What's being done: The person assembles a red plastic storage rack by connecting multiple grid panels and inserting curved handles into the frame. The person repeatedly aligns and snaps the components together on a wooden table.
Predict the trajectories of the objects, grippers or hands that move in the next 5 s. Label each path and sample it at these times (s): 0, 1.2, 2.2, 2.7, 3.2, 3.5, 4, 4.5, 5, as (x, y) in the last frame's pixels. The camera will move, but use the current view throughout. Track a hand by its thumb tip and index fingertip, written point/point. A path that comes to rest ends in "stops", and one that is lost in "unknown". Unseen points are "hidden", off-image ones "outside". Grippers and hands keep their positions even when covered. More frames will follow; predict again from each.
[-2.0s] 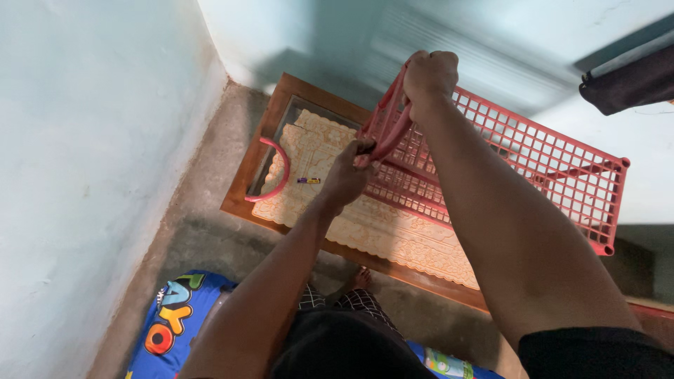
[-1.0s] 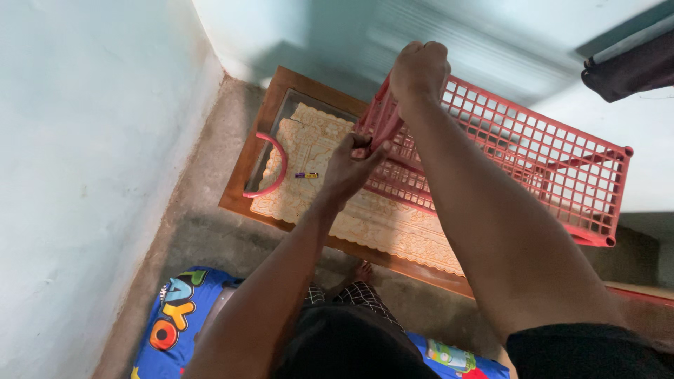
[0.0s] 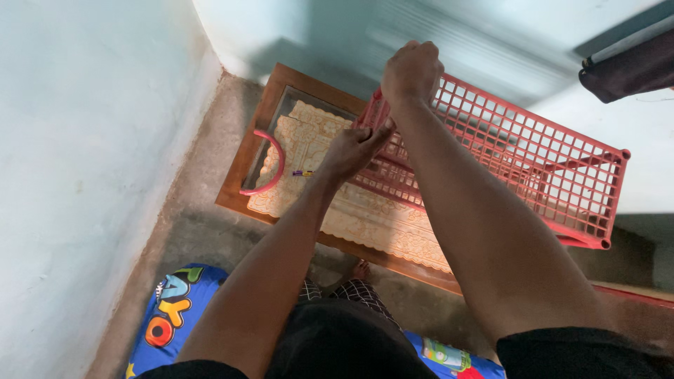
red curved plastic handle: (383, 114) (408, 88) (407, 93) (405, 92) (403, 85) (398, 89) (398, 87) (408, 77) (408, 77)
left hand: (390, 127)/(373, 158) (368, 143)/(376, 154) (358, 140)/(375, 145) (385, 135)/(378, 141) (392, 130)/(378, 141) (398, 130)/(383, 145) (396, 132)/(382, 156) (323, 148)/(312, 147) (275, 207)/(264, 188)
right hand: (410, 47)/(405, 62) (389, 85)/(380, 107) (399, 89)/(385, 113) (438, 91)/(405, 100) (433, 43)/(418, 62) (398, 44)/(413, 51) (398, 53)/(413, 58) (407, 16)/(438, 17) (475, 155)/(480, 142)

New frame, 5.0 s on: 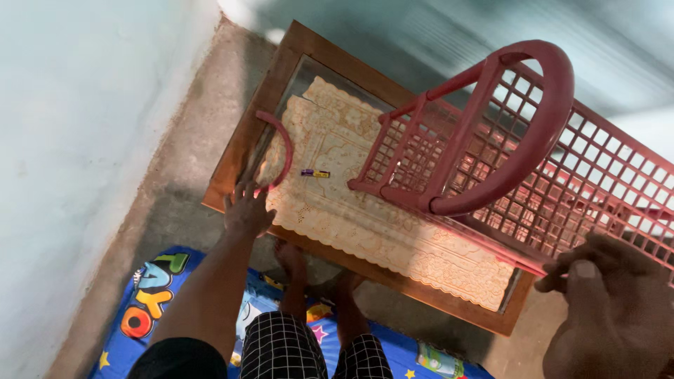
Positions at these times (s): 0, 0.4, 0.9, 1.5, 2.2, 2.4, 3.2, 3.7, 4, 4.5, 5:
red curved plastic handle: (289, 154) (247, 132) (366, 137) (402, 137) (399, 134) (401, 135) (400, 132) (403, 131) (494, 68) outside outside
left hand: (276, 211)/(264, 186) (263, 183)/(269, 173) (389, 190)/(396, 168) (420, 197)/(423, 184) (413, 182)/(418, 171) (416, 187)/(420, 177) (425, 198)/(421, 173) (419, 192)/(416, 168) (460, 153)/(455, 125) outside (606, 289)/(587, 296)
right hand: (589, 260)/(597, 237) (493, 241)/(516, 216) (449, 209)/(467, 190) (450, 209)/(463, 199) (445, 219)/(451, 204) (443, 223)/(446, 205) (527, 110)/(493, 119) (532, 114)/(497, 133) outside/(656, 114) outside outside

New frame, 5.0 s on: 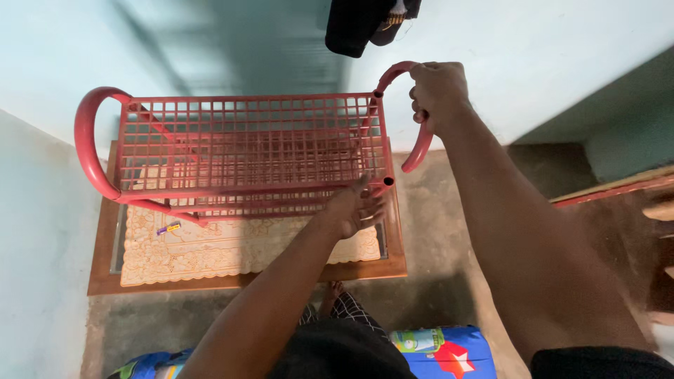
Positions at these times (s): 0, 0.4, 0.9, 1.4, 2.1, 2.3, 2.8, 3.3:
red curved plastic handle: (424, 105) (406, 111) (400, 113) (397, 115) (401, 137) (400, 137) (392, 168) (392, 168)
left hand: (367, 174)/(377, 188) (359, 175)/(368, 181) (363, 172)/(380, 180) (371, 172)/(384, 178) (369, 177)/(385, 183) (367, 177)/(383, 183) (310, 153)/(328, 165) (236, 32)/(239, 0)
right hand: (414, 69)/(406, 75) (394, 75)/(385, 84) (396, 84)/(385, 89) (396, 95)/(391, 92) (381, 92)/(384, 91) (382, 93)/(383, 95) (361, 65)/(389, 43) outside

